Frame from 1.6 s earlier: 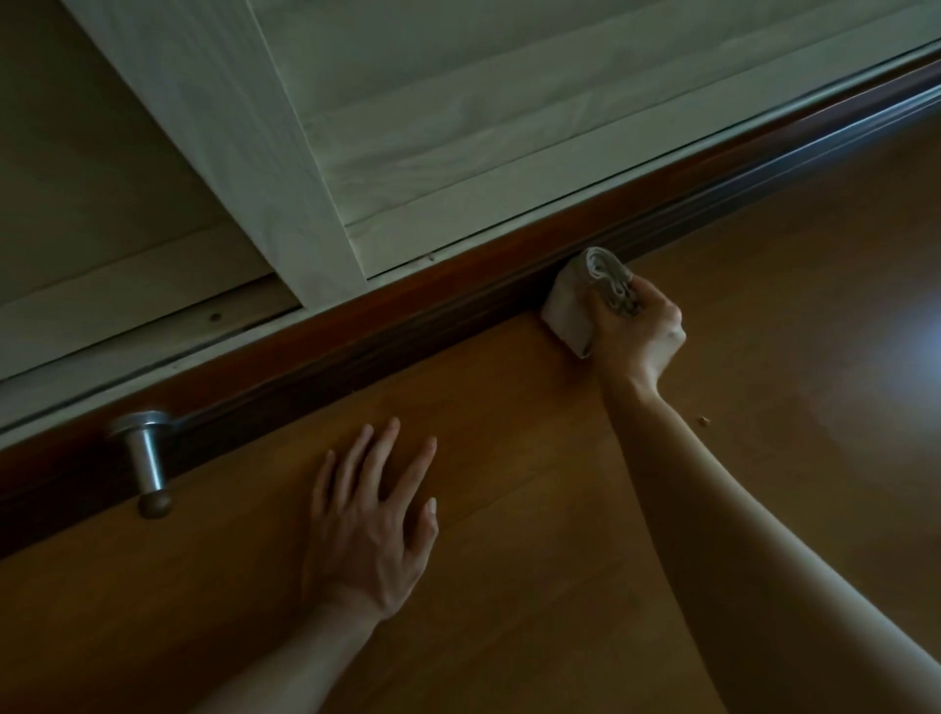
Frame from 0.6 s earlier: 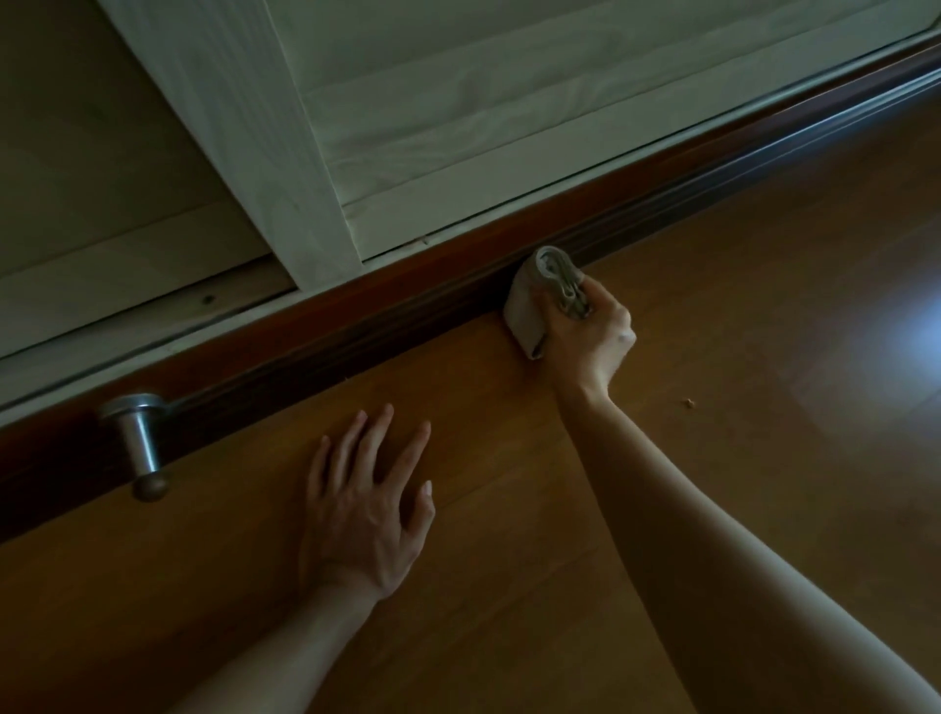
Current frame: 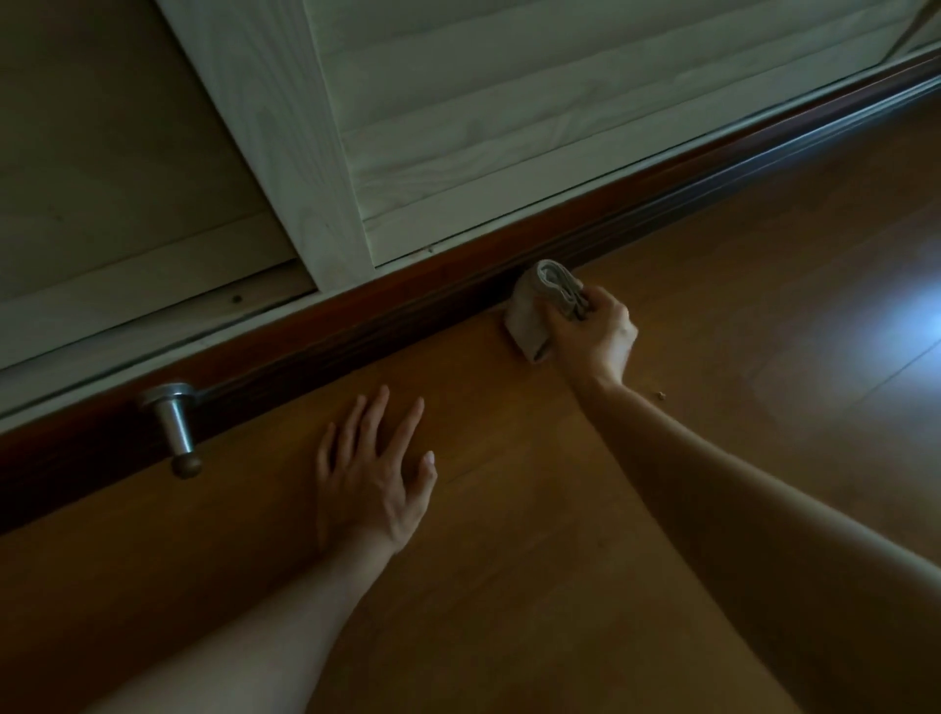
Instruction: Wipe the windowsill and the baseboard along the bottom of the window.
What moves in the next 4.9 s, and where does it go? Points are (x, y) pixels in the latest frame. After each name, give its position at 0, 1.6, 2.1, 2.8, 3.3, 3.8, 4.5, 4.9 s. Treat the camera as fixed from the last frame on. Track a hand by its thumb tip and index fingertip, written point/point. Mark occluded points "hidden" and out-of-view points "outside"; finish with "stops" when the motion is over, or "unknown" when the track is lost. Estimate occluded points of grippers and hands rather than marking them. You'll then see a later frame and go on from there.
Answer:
folded gray cloth: (540, 306) (568, 284) (690, 228) (658, 242) (603, 268) (580, 279) (665, 239) (651, 245)
left hand: (428, 450)/(414, 401) (526, 396)/(471, 347) (586, 356)/(554, 323) (557, 381)/(522, 348) (556, 379)/(521, 346) (557, 383)/(522, 353) (610, 365)/(575, 324) (609, 363)/(572, 329)
right hand: (551, 299)/(562, 295) (574, 284)/(597, 280) (699, 227)/(722, 226) (665, 241)/(688, 242) (607, 268)/(631, 263) (582, 277)/(602, 269) (671, 233)/(688, 235) (657, 242)/(675, 244)

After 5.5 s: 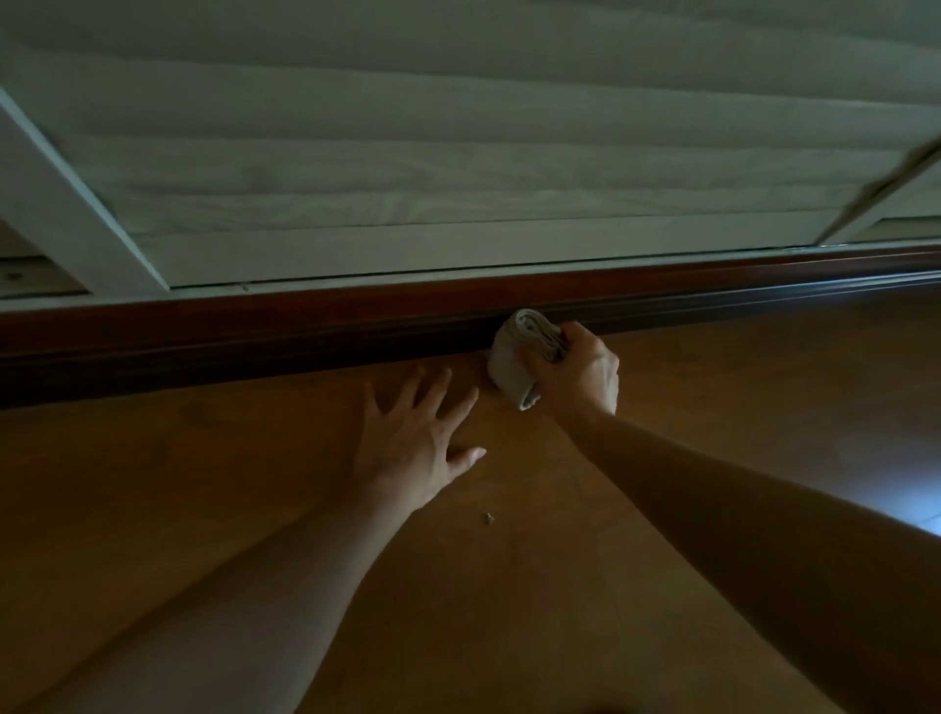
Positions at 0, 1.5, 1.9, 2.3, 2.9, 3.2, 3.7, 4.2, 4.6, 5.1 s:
folded gray cloth: (522, 353) (690, 333) (707, 330) (698, 330) (632, 339) (604, 341) (627, 339) (666, 336) (713, 331) (574, 346)
left hand: (487, 446)/(477, 382) (593, 431)/(578, 373) (597, 435)/(575, 378) (570, 436)/(573, 377) (554, 437)/(549, 383) (542, 438)/(540, 385) (552, 436)/(549, 382) (587, 423)/(563, 372) (544, 446)/(529, 403) (555, 447)/(530, 413)
right hand: (530, 347)/(545, 339) (698, 327)/(707, 326) (716, 321)/(722, 326) (704, 326)/(713, 328) (637, 337)/(648, 337) (605, 340)/(624, 341) (636, 334)/(646, 333) (678, 330)/(683, 334) (729, 327)/(728, 339) (579, 341)/(587, 336)

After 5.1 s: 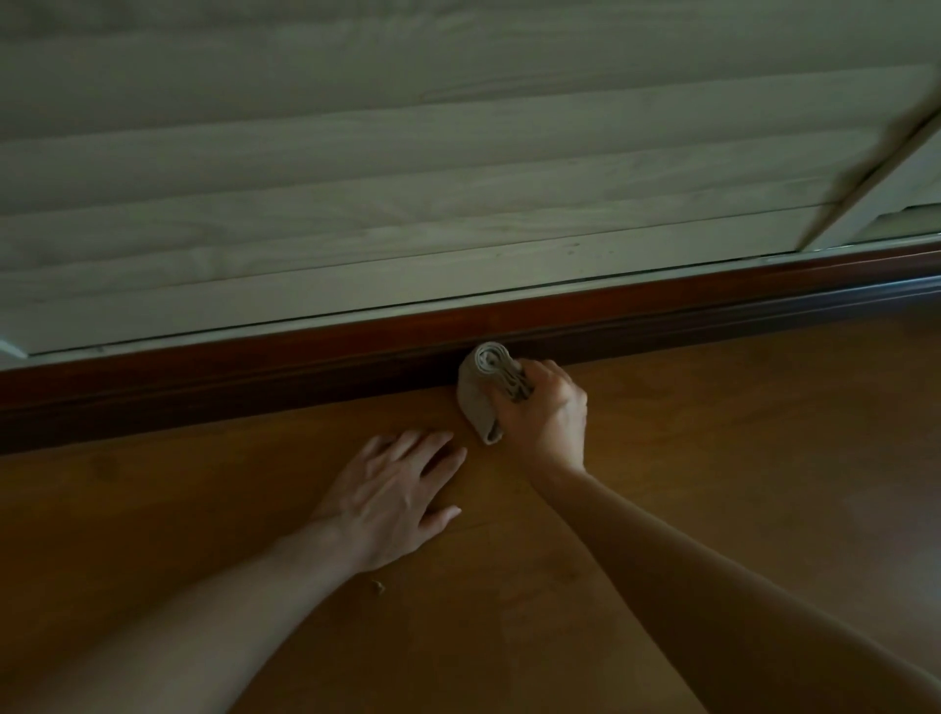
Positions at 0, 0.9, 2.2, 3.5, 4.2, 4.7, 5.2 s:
folded gray cloth: (488, 387) (660, 361) (719, 351) (687, 355) (728, 348) (726, 349) (799, 336)
left hand: (454, 507)/(448, 462) (621, 470)/(596, 395) (649, 462)/(607, 415) (638, 467)/(604, 419) (638, 467)/(608, 419) (645, 466)/(612, 416) (703, 440)/(677, 399)
right hand: (491, 383)/(506, 375) (671, 357)/(680, 354) (733, 344)/(737, 337) (697, 346)/(701, 341) (745, 341)/(750, 340) (748, 340)/(746, 339) (818, 330)/(818, 333)

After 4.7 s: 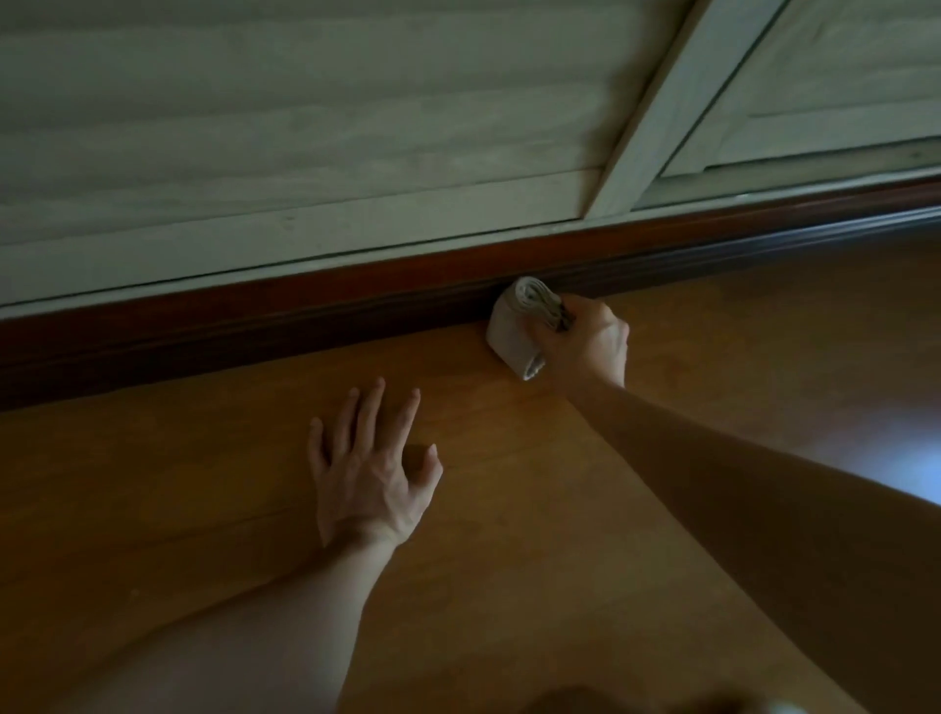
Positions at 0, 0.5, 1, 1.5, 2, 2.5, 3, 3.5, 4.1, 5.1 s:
folded gray cloth: (520, 324) (595, 309) (598, 308) (680, 292) (722, 283) (703, 286) (608, 307) (677, 291) (737, 280) (814, 265)
left hand: (431, 448)/(410, 396) (491, 420)/(482, 375) (519, 401)/(502, 354) (519, 404)/(502, 356) (518, 406)/(501, 356) (517, 404)/(502, 356) (521, 405)/(499, 362) (625, 392)/(596, 350) (620, 393)/(591, 353) (663, 373)/(621, 342)
right hand: (538, 315)/(542, 313) (610, 303)/(615, 304) (615, 300)/(622, 290) (700, 286)/(703, 278) (744, 276)/(743, 274) (721, 281)/(722, 278) (623, 304)/(630, 291) (695, 285)/(698, 279) (752, 268)/(742, 270) (838, 257)/(837, 255)

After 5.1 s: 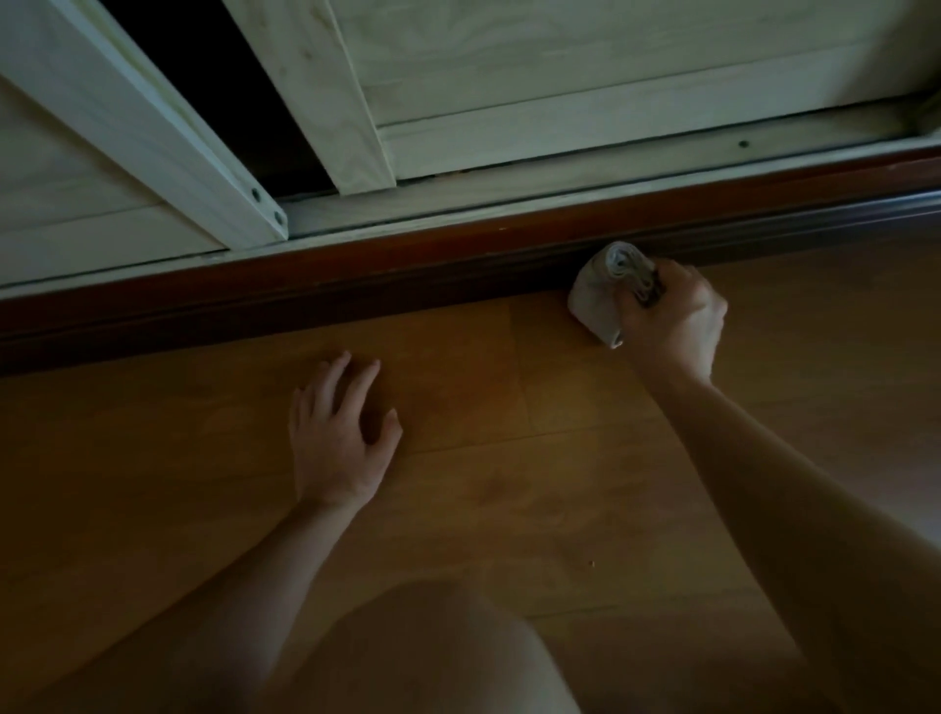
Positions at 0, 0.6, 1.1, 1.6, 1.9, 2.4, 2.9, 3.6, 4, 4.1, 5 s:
folded gray cloth: (607, 290) (672, 282) (589, 295) (474, 312) (531, 303) (640, 287) (644, 285) (814, 260) (829, 259) (840, 258) (602, 292)
left hand: (393, 411)/(375, 370) (413, 407)/(396, 364) (413, 410)/(398, 365) (431, 411)/(405, 362) (464, 424)/(451, 346) (620, 418)/(583, 348) (635, 418)/(590, 344) (631, 413)/(602, 342) (633, 410)/(600, 338) (632, 410)/(599, 337) (609, 404)/(567, 360)
right hand: (629, 282)/(641, 277) (697, 276)/(706, 280) (606, 293)/(616, 301) (482, 304)/(497, 289) (545, 296)/(557, 288) (658, 279)/(670, 273) (660, 278)/(669, 268) (842, 257)/(847, 259) (857, 252)/(862, 259) (861, 250)/(865, 259) (611, 286)/(626, 272)

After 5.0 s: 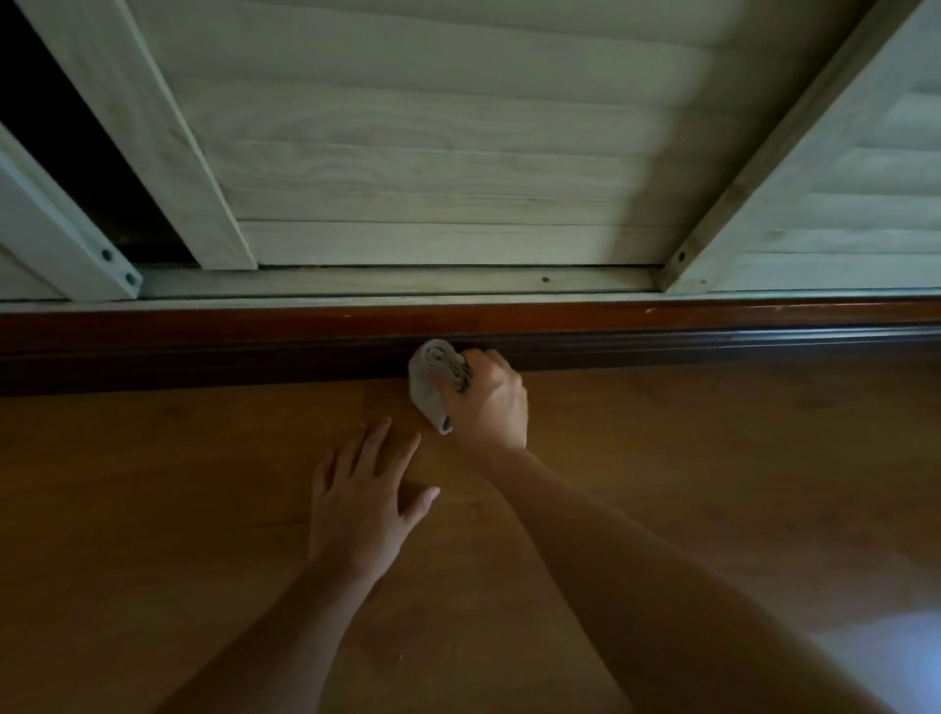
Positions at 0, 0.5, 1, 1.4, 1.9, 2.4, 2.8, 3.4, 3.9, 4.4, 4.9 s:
folded gray cloth: (437, 381) (560, 377) (602, 375) (618, 375) (656, 371) (707, 369) (736, 367) (778, 367) (710, 370) (646, 373) (633, 373)
left hand: (435, 485)/(410, 443) (499, 459)/(473, 418) (558, 476)/(518, 416) (567, 475)/(522, 418) (601, 452)/(563, 401) (603, 453)/(566, 402) (604, 451)/(566, 403) (608, 450)/(571, 401) (603, 449)/(565, 404) (595, 447)/(558, 412) (591, 448)/(537, 411)
right hand: (443, 376)/(459, 367) (572, 372)/(584, 372) (616, 373)/(628, 372) (627, 372)/(640, 371) (666, 368)/(675, 364) (720, 367)/(730, 369) (753, 365)/(759, 368) (797, 363)/(798, 367) (727, 364)/(730, 368) (660, 368)/(667, 368) (647, 370)/(655, 368)

